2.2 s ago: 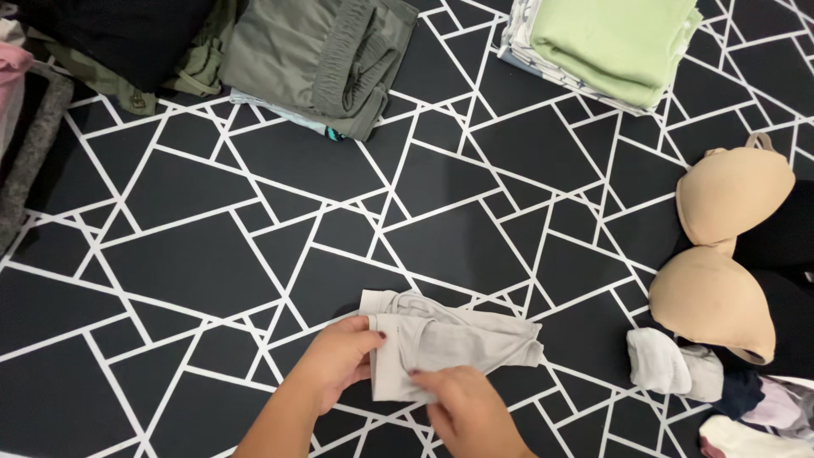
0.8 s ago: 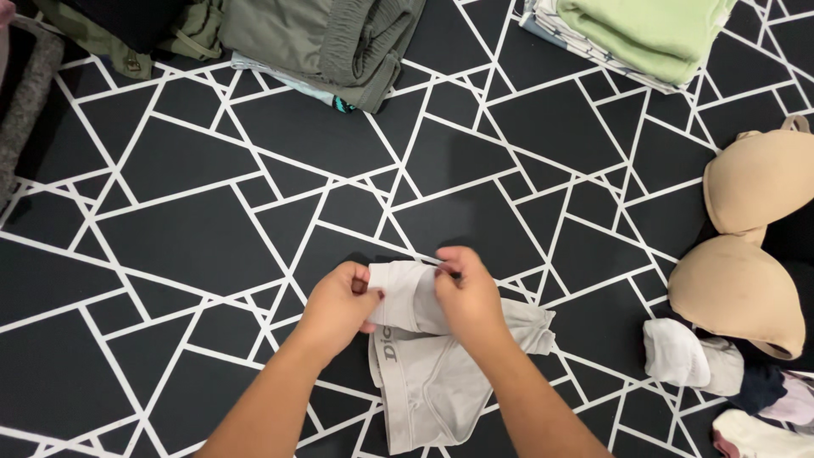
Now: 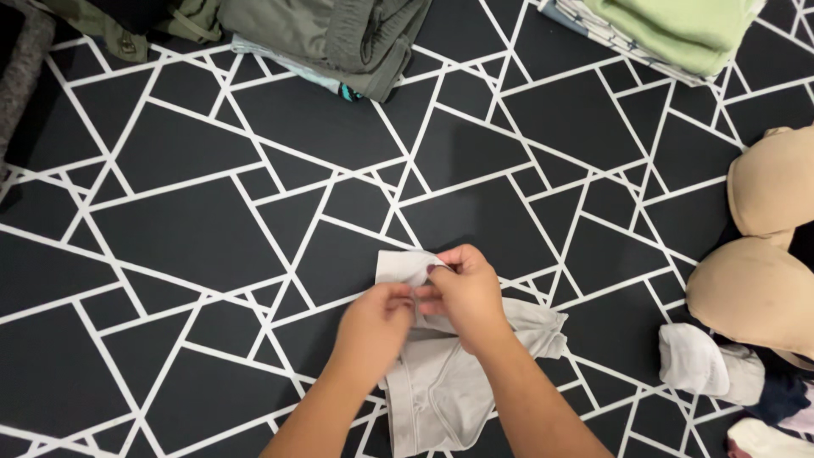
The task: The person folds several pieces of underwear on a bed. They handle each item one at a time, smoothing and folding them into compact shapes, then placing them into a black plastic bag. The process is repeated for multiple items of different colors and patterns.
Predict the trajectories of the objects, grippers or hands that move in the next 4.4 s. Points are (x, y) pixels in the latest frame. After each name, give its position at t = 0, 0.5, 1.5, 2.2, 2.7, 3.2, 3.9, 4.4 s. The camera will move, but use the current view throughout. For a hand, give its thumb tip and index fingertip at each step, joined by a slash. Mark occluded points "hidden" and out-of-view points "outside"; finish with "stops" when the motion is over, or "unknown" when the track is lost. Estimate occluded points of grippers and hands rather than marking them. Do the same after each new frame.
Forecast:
light grey underwear: (439, 359) (436, 355) (458, 338) (443, 281) (462, 321) (432, 311) (453, 301) (462, 302)
left hand: (404, 310)/(407, 293) (390, 285)/(397, 291) (416, 301)/(420, 305) (402, 291)/(392, 269) (393, 292)/(406, 282) (382, 297)/(397, 289) (423, 284)/(402, 277) (397, 281)/(397, 284)
right hand: (432, 266)/(434, 262) (445, 332)/(434, 320) (444, 415)/(432, 397) (444, 194)/(444, 195) (435, 404)/(438, 401) (443, 315)/(446, 316) (469, 292)/(474, 290) (484, 333)/(510, 303)

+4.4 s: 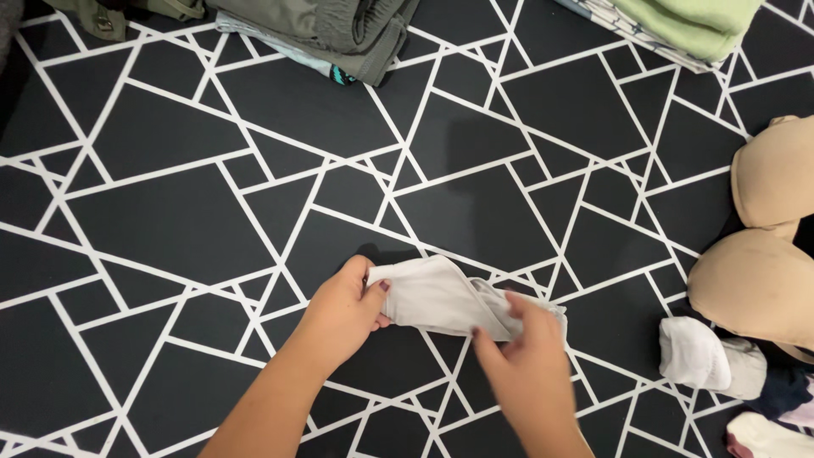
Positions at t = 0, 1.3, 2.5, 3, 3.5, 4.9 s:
light grey underwear: (455, 302) (448, 303) (444, 294) (452, 300) (431, 294) (457, 299)
left hand: (387, 280)/(387, 283) (374, 289)/(388, 289) (381, 271)/(382, 279) (396, 292)/(365, 265) (390, 290)/(384, 304) (437, 309)/(452, 266)
right hand: (478, 334)/(505, 302) (482, 300)/(473, 279) (490, 290)/(498, 281) (464, 333)/(471, 284) (420, 293)/(431, 295) (522, 304)/(558, 309)

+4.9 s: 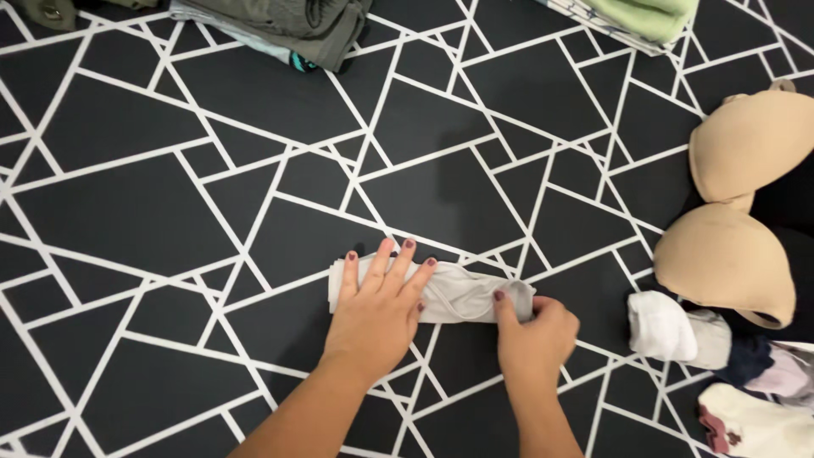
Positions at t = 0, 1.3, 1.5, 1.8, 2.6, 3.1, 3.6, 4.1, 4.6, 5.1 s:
light grey underwear: (439, 293) (410, 287) (412, 307) outside hidden hidden hidden hidden hidden hidden
left hand: (418, 302)/(431, 258) (380, 298)/(380, 268) (382, 331)/(383, 307) outside unknown
right hand: (504, 295)/(539, 299) (424, 288)/(435, 287) (471, 293)/(459, 283) outside unknown

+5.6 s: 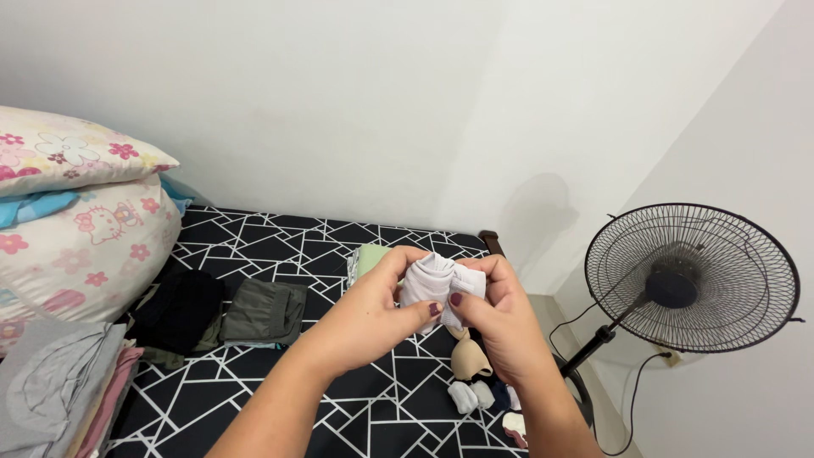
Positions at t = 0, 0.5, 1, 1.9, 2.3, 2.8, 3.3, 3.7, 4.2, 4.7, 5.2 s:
light grey underwear: (439, 286) (417, 304) (410, 316) (453, 317) (451, 325) (440, 319) (416, 351) (401, 332) (404, 329) (445, 331) (445, 321)
left hand: (439, 307)/(436, 265) (405, 329)/(414, 283) (400, 341)/(409, 296) (445, 341)/(446, 299) (453, 343)/(444, 310) (434, 338)/(426, 313) (413, 358)/(404, 355) (398, 332)/(396, 353) (399, 324)/(399, 344) (418, 309)/(433, 312) (426, 319)/(423, 324)
right hand: (458, 294)/(460, 272) (430, 322)/(443, 300) (422, 340)/(435, 318) (464, 336)/(463, 306) (458, 335)/(453, 321) (455, 330)/(450, 311) (432, 361)/(426, 334) (419, 349)/(412, 324) (413, 357)/(413, 314) (459, 349)/(437, 307) (447, 339)/(439, 308)

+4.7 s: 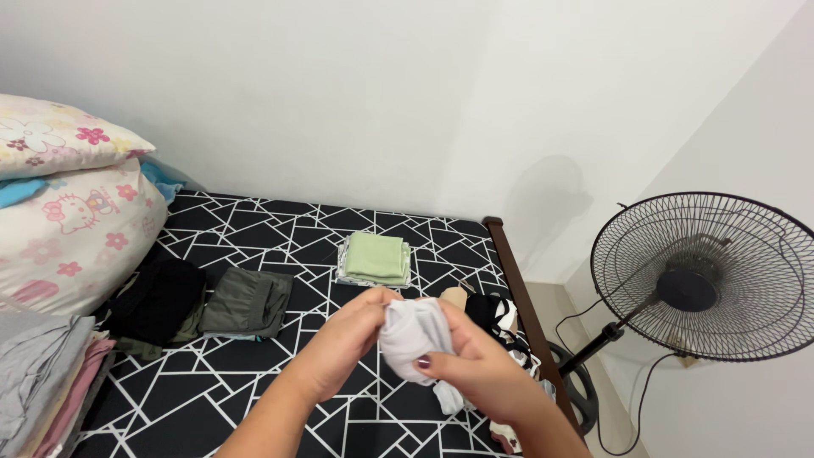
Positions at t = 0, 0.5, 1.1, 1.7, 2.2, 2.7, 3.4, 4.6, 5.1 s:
light grey underwear: (413, 337) (415, 326) (409, 318) (420, 299) (422, 328) (420, 329) (435, 311) (432, 323) (410, 320)
left hand: (385, 312)/(404, 314) (393, 323)/(390, 328) (399, 315)/(391, 325) (379, 271)/(387, 274) (406, 349)/(403, 333) (418, 326)/(410, 322) (423, 312)/(419, 306) (426, 335)/(420, 312) (406, 334)/(399, 297)
right hand: (424, 360)/(406, 309) (414, 347)/(407, 311) (406, 330)/(419, 298) (424, 310)/(426, 282) (421, 344)/(429, 308) (400, 346)/(431, 317) (429, 323)/(434, 288) (442, 324)/(443, 296) (450, 319)/(445, 302)

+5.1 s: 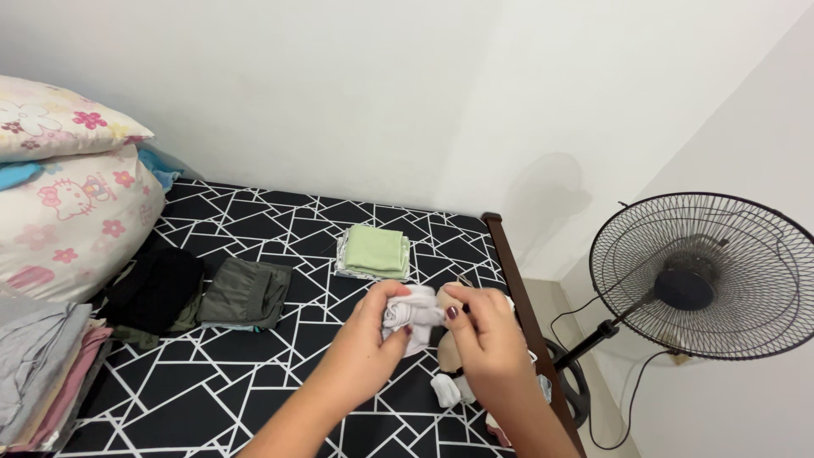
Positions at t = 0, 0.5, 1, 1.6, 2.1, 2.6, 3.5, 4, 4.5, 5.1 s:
light grey underwear: (412, 314) (419, 343) (421, 329) (427, 339) (424, 310) (433, 324) (441, 334) (486, 353) (493, 346) (491, 368)
left hand: (407, 329)/(401, 291) (419, 361)/(426, 328) (429, 339)/(426, 310) (444, 357)/(438, 310) (441, 321)/(425, 280) (419, 323)/(417, 281) (426, 349)/(417, 312) (453, 363)/(456, 380) (414, 315)/(404, 321) (450, 355)/(443, 349)
right hand: (453, 314)/(447, 297) (436, 349)/(440, 345) (438, 332)/(439, 327) (433, 339)/(436, 318) (458, 330)/(457, 318) (459, 323)/(458, 311) (432, 366)/(439, 361) (453, 402)/(464, 366) (480, 372)/(491, 368) (500, 421)/(512, 424)

